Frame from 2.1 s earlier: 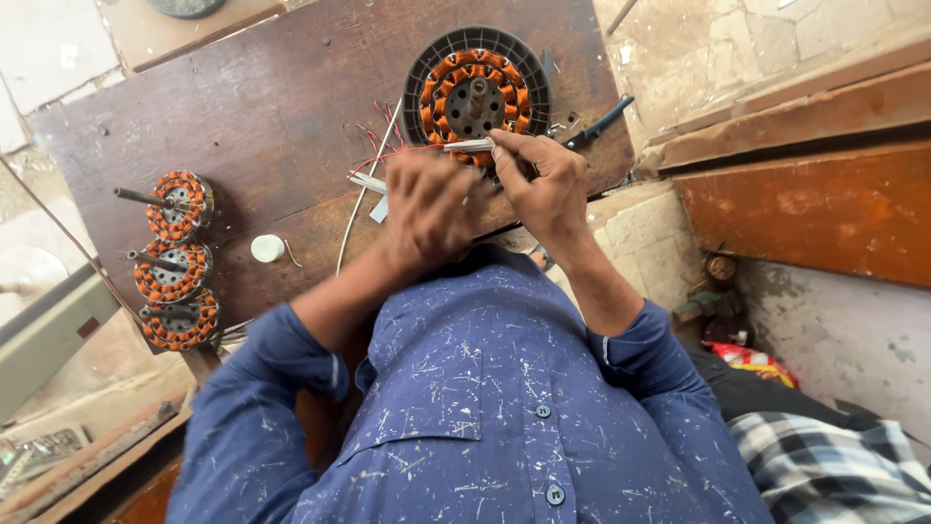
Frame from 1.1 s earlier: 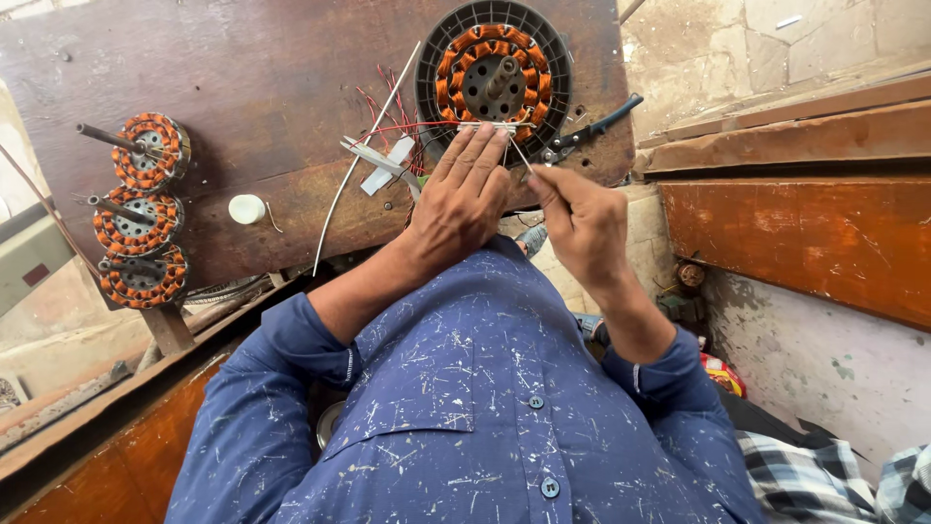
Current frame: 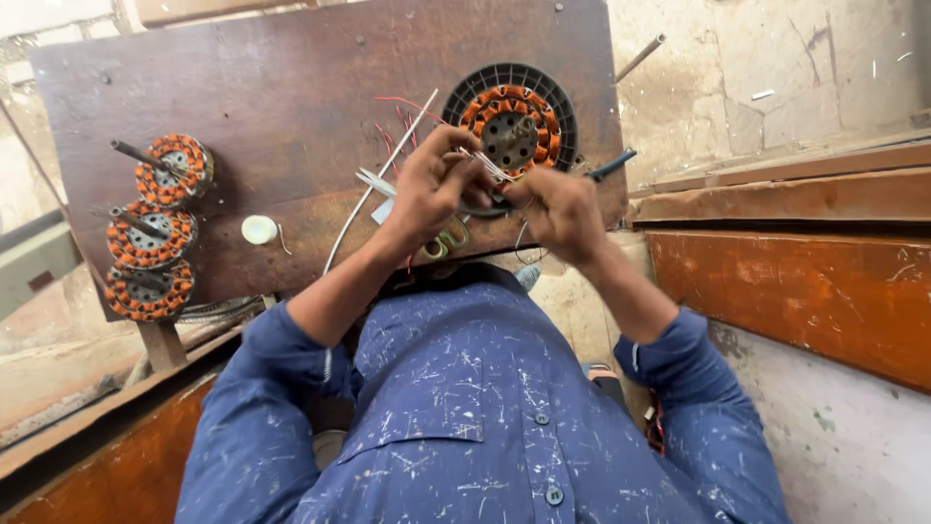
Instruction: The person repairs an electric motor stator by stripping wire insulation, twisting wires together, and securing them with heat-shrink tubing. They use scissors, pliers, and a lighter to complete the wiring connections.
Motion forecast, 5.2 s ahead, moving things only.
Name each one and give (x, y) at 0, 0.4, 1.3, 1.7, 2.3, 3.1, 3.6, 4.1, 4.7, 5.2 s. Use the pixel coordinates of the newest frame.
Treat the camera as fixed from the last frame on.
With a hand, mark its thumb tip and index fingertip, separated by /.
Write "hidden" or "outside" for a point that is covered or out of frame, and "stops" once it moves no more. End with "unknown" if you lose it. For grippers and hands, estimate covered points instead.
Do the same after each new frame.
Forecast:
copper-wound motor stator with sleeved lead wires: (509, 137) (506, 130) (505, 129) (509, 113) stops
green-handled scissors: (396, 194) (396, 194) (396, 194) (416, 197) (387, 227) (489, 240) (436, 251) (408, 241) (373, 221) (405, 264)
white tying string: (516, 233) (489, 187) (507, 181) (447, 178) (447, 178) (478, 194) (473, 179) (465, 189) (479, 164) (479, 164)
left hand: (476, 155)/(474, 145) (477, 208)/(488, 205) (501, 146)/(496, 146) (330, 159)/(331, 157) (370, 226)/(361, 219) (483, 192)/(481, 178) (451, 280)/(441, 217) (422, 243)/(436, 227) (382, 216)/(388, 219) (411, 247)/(400, 238)
right hand: (510, 175)/(523, 190) (480, 237)/(485, 231) (494, 195)/(524, 192) (434, 238)/(433, 214) (423, 280)/(401, 226) (499, 345)/(507, 228) (472, 285)/(467, 204) (465, 280)/(457, 227) (519, 229)/(483, 210) (431, 282)/(451, 215)

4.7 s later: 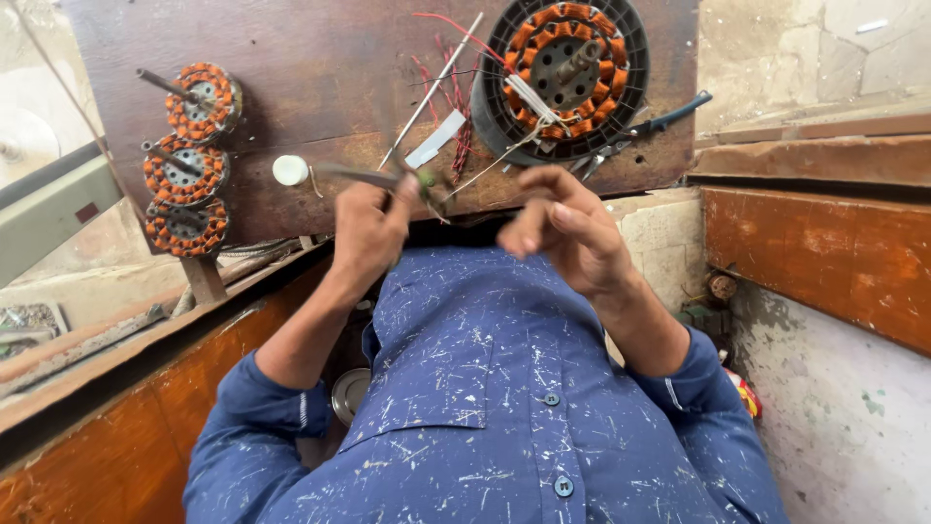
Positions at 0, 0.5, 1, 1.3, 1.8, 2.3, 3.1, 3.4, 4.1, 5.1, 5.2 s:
copper-wound motor stator with sleeved lead wires: (566, 73) (566, 73) (566, 73) (566, 73) (566, 73) (566, 73) (566, 73) (566, 73) (566, 73) (566, 73) (583, 64)
round black plastic basket stand: (564, 76) (564, 76) (564, 76) (564, 76) (564, 76) (564, 76) (564, 76) (570, 49) (564, 41) (609, 67) (609, 67)
green-handled scissors: (406, 185) (431, 251) (561, 238) (600, 189) (600, 210) (567, 196) (565, 142) (680, 120) (690, 129) stops
white tying string: (492, 166) (492, 166) (492, 166) (525, 139) (490, 149) (489, 196) (486, 154) (494, 163) (494, 163) (534, 176) (535, 178)
left hand: (415, 179)/(422, 182) (439, 228)/(428, 219) (539, 217)/(524, 156) (531, 161)/(506, 135) (522, 131)/(508, 127) (528, 111)/(517, 108) (505, 125)/(505, 122) (473, 119)/(469, 123) (529, 187)/(524, 194) (516, 115)/(521, 48) (517, 115)/(526, 54)
right hand: (563, 210)/(525, 184) (461, 263)/(486, 195) (559, 247)/(567, 197) (580, 249)/(589, 198) (583, 281)/(568, 207) (617, 237)/(531, 196) (577, 207)/(518, 142) (645, 149)/(691, 99) (671, 66)/(643, 25) (550, 150)/(561, 148) (552, 149)/(560, 147)

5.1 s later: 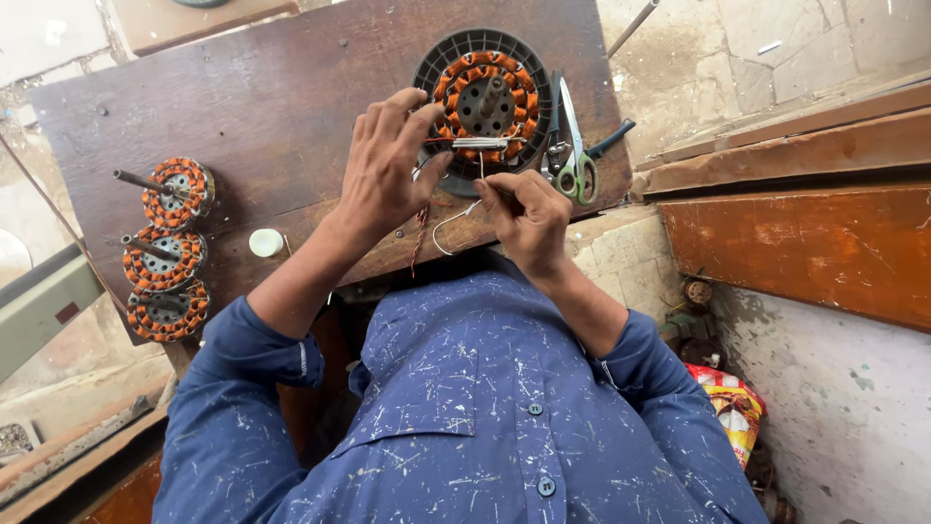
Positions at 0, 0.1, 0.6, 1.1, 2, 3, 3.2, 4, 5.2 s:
copper-wound motor stator with sleeved lead wires: (486, 106) (488, 111) (494, 118) (500, 113) (497, 117) (479, 124) (485, 114) stops
white tying string: (468, 210) (470, 211) (471, 217) (487, 212) (473, 214) (481, 213) (496, 210) (491, 168) (445, 172)
left hand: (446, 161)/(436, 106) (447, 161)/(442, 110) (461, 168)/(467, 137) (470, 192)/(474, 127) (472, 130)/(480, 128) (466, 164)/(464, 149) (463, 155)/(459, 135) (467, 186)/(459, 178) (401, 159)/(389, 146)
right hand: (480, 185)/(488, 182) (482, 184)/(489, 181) (488, 169)/(493, 168) (510, 196)/(513, 196) (489, 166)/(496, 164) (484, 162)/(475, 147) (493, 164)/(488, 152) (501, 176)/(503, 174) (436, 227)/(440, 221)

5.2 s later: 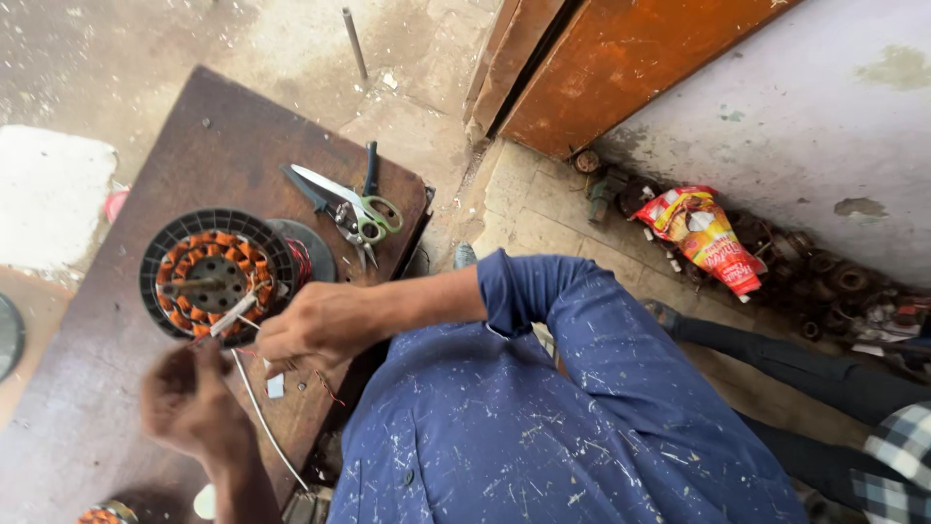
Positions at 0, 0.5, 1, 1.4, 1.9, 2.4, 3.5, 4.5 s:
copper-wound motor stator with sleeved lead wires: (214, 284) (214, 284) (214, 284) (214, 284) (233, 264) stops
green-handled scissors: (354, 199) (354, 199) (354, 199) (354, 199) (354, 199) (354, 199) (354, 199) (378, 198)
white tying string: (253, 325) (255, 329) (236, 370) (213, 365) (179, 359) (215, 363) (152, 383) (106, 367)
left hand: (212, 344)/(195, 343) (251, 342)/(250, 317) (260, 343)/(252, 346) (280, 326)/(232, 304) (273, 286)/(265, 282) (254, 274)/(257, 279) (277, 319)/(277, 321) (263, 322)/(228, 304)
right hand: (281, 370)/(283, 362) (261, 370)/(267, 363) (246, 373)/(259, 360) (304, 316)/(264, 316) (286, 212)/(293, 239) (287, 270)/(307, 258) (297, 310)/(305, 302) (382, 217)/(379, 178)

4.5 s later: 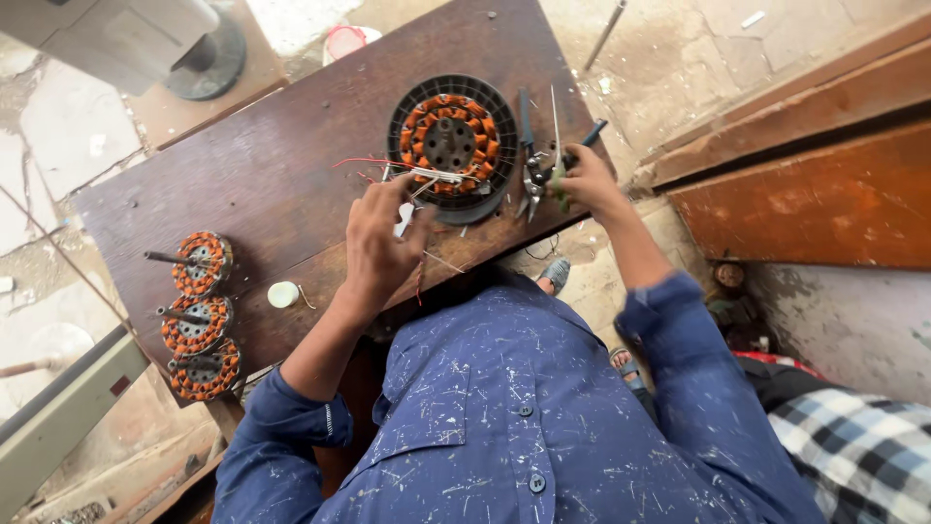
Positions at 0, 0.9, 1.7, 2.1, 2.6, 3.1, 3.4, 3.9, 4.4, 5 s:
copper-wound motor stator with sleeved lead wires: (449, 144) (449, 144) (449, 144) (441, 150) (437, 155) (451, 139) (450, 134) (452, 161) (458, 156) (436, 161)
round black plastic basket stand: (452, 140) (452, 140) (452, 140) (442, 146) (447, 159) stops
green-handled scissors: (559, 163) (444, 206) (579, 138) (527, 164) (534, 179) stops
white tying string: (422, 192) (436, 229) (419, 268) stops
left hand: (422, 209)/(410, 177) (414, 184)/(410, 192) (408, 235)/(396, 221) (384, 159)/(373, 133) (379, 177)/(384, 160) (458, 95)/(471, 102) (469, 97)/(472, 99) (458, 215)/(464, 192) (440, 169)/(455, 182) (432, 216)/(427, 210)
right hand: (545, 181)/(563, 145) (496, 223)/(430, 225) (534, 192)/(554, 157) (533, 201)/(542, 189) (403, 183)/(400, 169) (482, 74)/(474, 64) (475, 72)/(469, 71) (467, 229)/(472, 222) (460, 173)/(432, 144) (418, 62)/(435, 58)

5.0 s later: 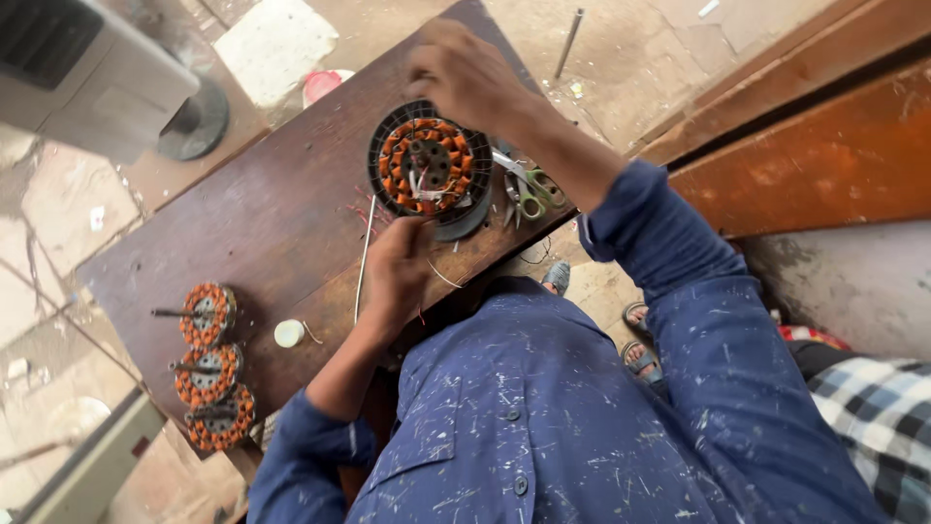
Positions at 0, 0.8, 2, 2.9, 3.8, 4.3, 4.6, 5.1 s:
green-handled scissors: (521, 173) (533, 198) (504, 178) (575, 179) (519, 242) (516, 230) (547, 231) (543, 223)
left hand: (432, 226)/(427, 221) (427, 114)/(430, 107) (425, 120)/(429, 112) (416, 86)/(428, 79) (460, 194)/(462, 181) (458, 192)/(465, 175) (471, 215)/(474, 210) (375, 344)/(453, 282)
right hand: (416, 87)/(431, 84) (508, 237)/(514, 173) (487, 223)/(496, 162) (536, 211)/(556, 168) (490, 284)/(504, 224) (503, 263)/(512, 213) (510, 254)/(537, 207) (509, 237)/(526, 208)

